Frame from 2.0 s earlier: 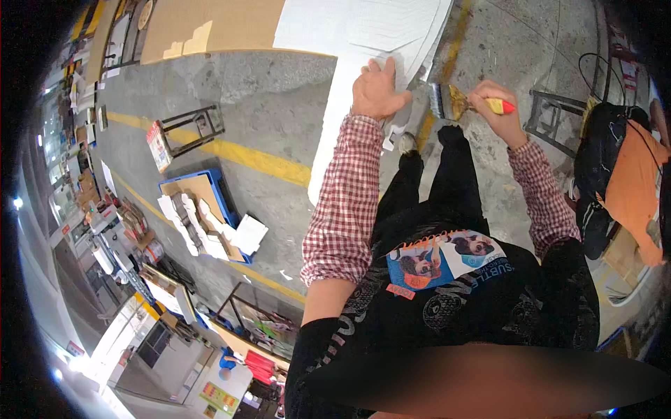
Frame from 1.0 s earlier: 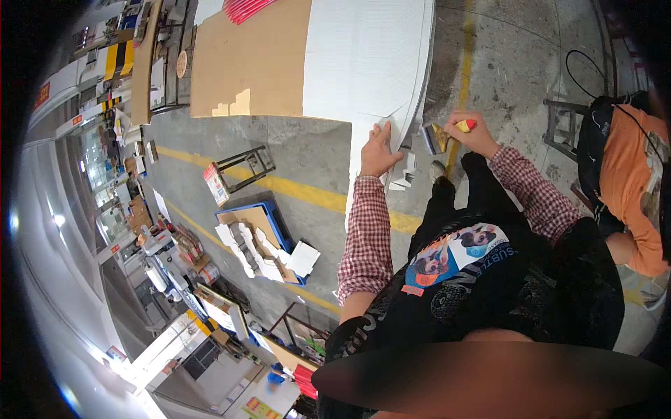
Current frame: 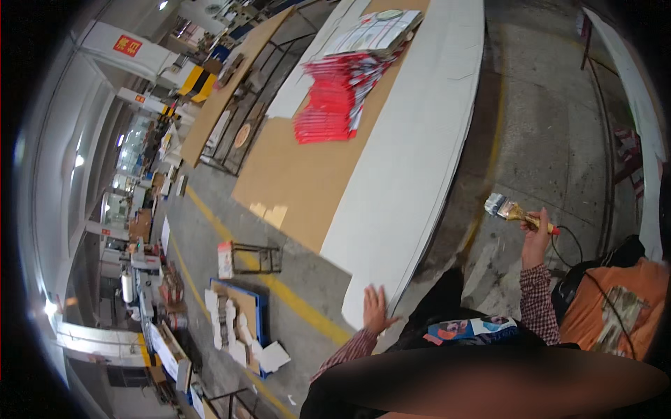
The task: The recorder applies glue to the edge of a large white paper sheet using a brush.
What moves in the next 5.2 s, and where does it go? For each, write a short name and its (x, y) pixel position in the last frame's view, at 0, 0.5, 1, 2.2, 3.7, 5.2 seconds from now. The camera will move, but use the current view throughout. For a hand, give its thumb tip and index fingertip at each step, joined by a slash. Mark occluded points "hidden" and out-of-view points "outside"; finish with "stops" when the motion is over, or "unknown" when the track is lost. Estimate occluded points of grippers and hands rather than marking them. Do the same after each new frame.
paintbrush with yellow and red handle: (519, 215) (553, 159) (558, 69) outside hidden (478, 3)
left hand: (400, 315)/(381, 286) (369, 316)/(373, 305) (472, 82)/(466, 73) (465, 36)/(458, 37) (457, 32)/(455, 33) (461, 16)/(460, 16)
right hand: (544, 209)/(534, 211) (570, 157)/(564, 160) (569, 69)/(567, 71) outside outside (478, 2)/(479, 3)

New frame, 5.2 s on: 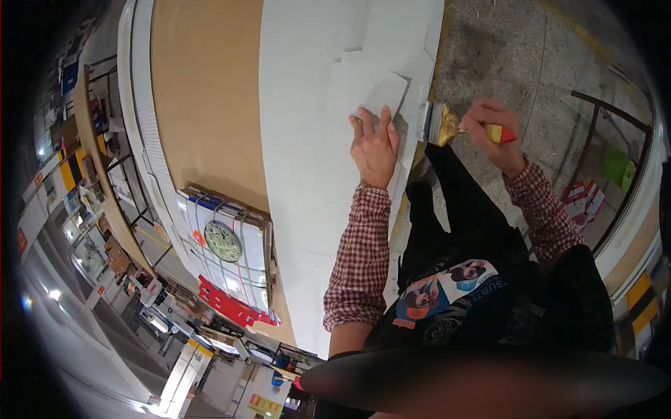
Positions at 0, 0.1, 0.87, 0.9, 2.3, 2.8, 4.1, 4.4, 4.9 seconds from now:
paintbrush with yellow and red handle: (462, 128) (461, 115) (463, 106) (463, 102) (464, 127) (452, 151) (443, 199) (427, 215) (424, 238)
right hand: (466, 119)/(466, 121) (466, 117)/(465, 120) (467, 101)/(464, 105) (467, 100)/(464, 103) (468, 131)/(468, 132) (454, 159)/(457, 160) (445, 204)/(445, 203) (431, 218)/(432, 217) (428, 239)/(429, 238)

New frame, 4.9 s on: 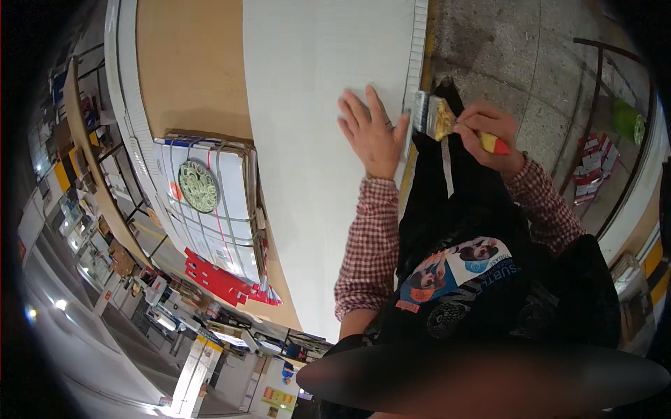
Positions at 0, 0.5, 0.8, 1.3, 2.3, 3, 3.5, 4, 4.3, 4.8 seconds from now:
paintbrush with yellow and red handle: (457, 126) (451, 134) (446, 131) (444, 137) (433, 179) (436, 203) (426, 219) (445, 224) (453, 205) (426, 227)
left hand: (403, 114)/(374, 91) (386, 134)/(369, 115) (392, 136)/(369, 116) (382, 163)/(364, 146) (380, 184)/(364, 167) (388, 202)/(360, 188) (369, 202)/(361, 187) (387, 211)/(356, 201) (380, 216)/(359, 204) (372, 216)/(363, 201)
right hand: (463, 127)/(464, 124) (456, 134)/(456, 134) (453, 134)/(456, 135) (447, 146)/(449, 145) (434, 185)/(435, 183) (439, 207)/(437, 207) (425, 223)/(427, 223) (452, 229)/(452, 222) (469, 218)/(466, 212) (429, 229)/(426, 227)

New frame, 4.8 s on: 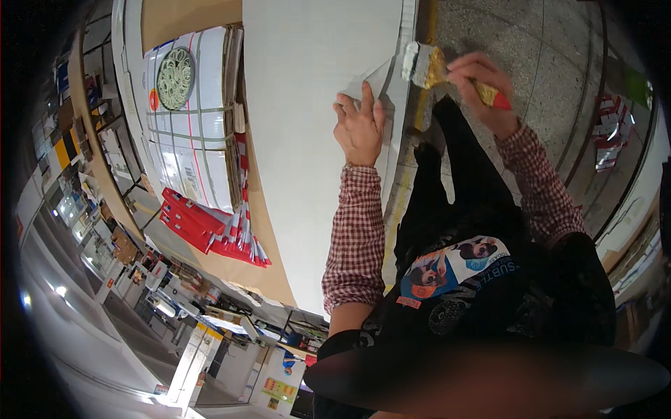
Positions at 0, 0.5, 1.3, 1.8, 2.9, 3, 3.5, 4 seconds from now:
paintbrush with yellow and red handle: (452, 75) (445, 80) (437, 148) (437, 156) (484, 139) (504, 101) outside hidden
left hand: (377, 103)/(364, 84) (379, 101)/(363, 83) (371, 138)/(360, 121) (386, 159)/(355, 143) (380, 168)/(355, 150) (374, 167)/(351, 152) (309, 115)/(290, 111) (323, 82)/(302, 89)
right hand: (456, 77)/(451, 76) (448, 91)/(444, 85) (441, 150)/(436, 145) (442, 158)/(438, 155) (494, 135)/(492, 131) (523, 95)/(517, 90) unknown

